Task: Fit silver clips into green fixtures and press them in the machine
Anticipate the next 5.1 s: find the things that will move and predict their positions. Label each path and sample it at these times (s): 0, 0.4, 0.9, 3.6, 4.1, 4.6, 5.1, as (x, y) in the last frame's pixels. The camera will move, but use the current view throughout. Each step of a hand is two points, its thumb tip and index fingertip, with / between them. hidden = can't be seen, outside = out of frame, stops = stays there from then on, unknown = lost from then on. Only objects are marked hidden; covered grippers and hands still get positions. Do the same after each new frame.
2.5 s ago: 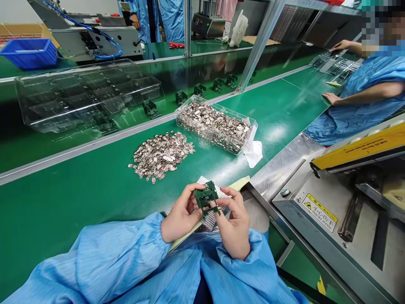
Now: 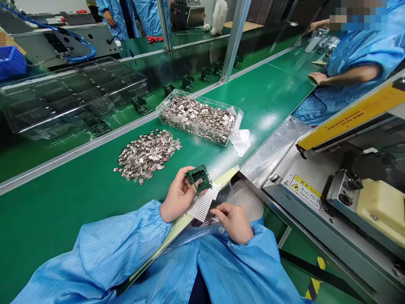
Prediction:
green plastic fixture: (199, 178) (205, 181) (204, 183) hidden (46, 142) stops
green plastic fixture: hidden hidden hidden outside outside outside (71, 216)
left hand: (202, 183)/(196, 171) (199, 188)/(199, 174) (197, 190)/(199, 176) unknown
right hand: (211, 208)/(213, 215) (205, 187)/(202, 186) (206, 190)/(210, 183) unknown

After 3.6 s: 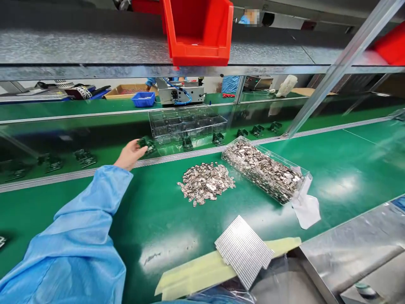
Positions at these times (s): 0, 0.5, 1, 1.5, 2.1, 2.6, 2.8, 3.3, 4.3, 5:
green plastic fixture: (84, 158) (84, 158) (89, 160) (147, 209) (221, 227) (241, 252) (243, 256) (239, 257) (265, 247) (264, 233)
sheet of silver strips: (244, 250) (244, 250) (244, 250) (244, 250) (244, 250) (244, 250) (244, 250) (244, 250) (244, 250) (243, 264)
small silver clip: hidden hidden hidden (222, 191) (251, 251) hidden hidden hidden hidden hidden

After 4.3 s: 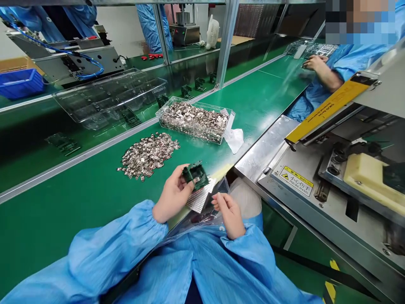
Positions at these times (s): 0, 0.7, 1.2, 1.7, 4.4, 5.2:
green plastic fixture: (196, 176) (198, 170) (203, 176) (207, 180) (41, 145) (72, 144)
sheet of silver strips: (201, 196) (200, 198) (194, 188) stops
left hand: (199, 180)/(194, 169) (199, 173)/(195, 164) (199, 180)/(200, 167) (201, 183)/(203, 172) (51, 141)/(20, 139) outside
right hand: (217, 193)/(213, 198) (205, 203)/(209, 213) (207, 178)/(205, 179) (204, 178)/(211, 183) (218, 164)/(218, 162) (181, 143)/(182, 143)

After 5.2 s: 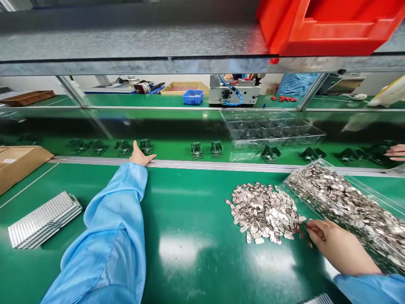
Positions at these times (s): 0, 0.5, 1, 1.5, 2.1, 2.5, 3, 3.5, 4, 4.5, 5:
green plastic fixture: (145, 147) (157, 150) (189, 177) outside outside outside outside hidden outside outside outside
sheet of silver strips: (318, 300) (318, 300) (318, 300) (318, 300) (318, 300) (318, 300) (318, 300) (318, 300) (318, 300) outside outside
small silver clip: (302, 220) (326, 245) (349, 290) outside hidden hidden hidden hidden hidden hidden hidden
left hand: (155, 156)/(133, 141) (164, 157)/(150, 151) (202, 184)/(181, 172) outside/(324, 300) outside outside outside outside outside outside outside
right hand: (306, 227)/(305, 226) (321, 246)/(323, 245) (332, 253)/(336, 259) outside outside outside outside outside outside outside outside

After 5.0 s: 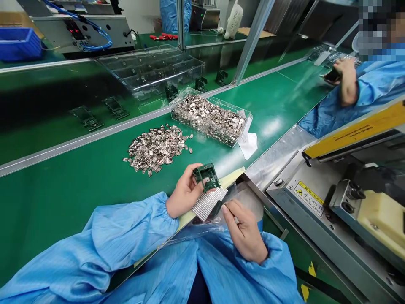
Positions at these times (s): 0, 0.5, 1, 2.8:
green plastic fixture: (207, 177) (207, 179) (202, 177) (215, 188)
left hand: (208, 181)/(205, 169) (205, 183)/(203, 170) (202, 180)/(197, 167) (207, 194)/(210, 180)
right hand: (224, 205)/(227, 221) (216, 192)/(214, 205) (209, 189)/(208, 198) (213, 188)/(217, 190)

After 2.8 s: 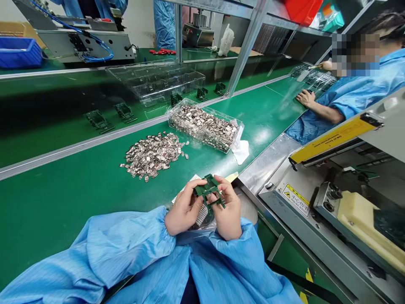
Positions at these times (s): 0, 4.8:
green plastic fixture: (210, 191) (40, 123)
sheet of silver strips: (199, 207) (185, 203)
left hand: (203, 197)/(206, 184) (117, 199)/(100, 181)
right hand: (208, 191)/(212, 193) (184, 204)/(191, 197)

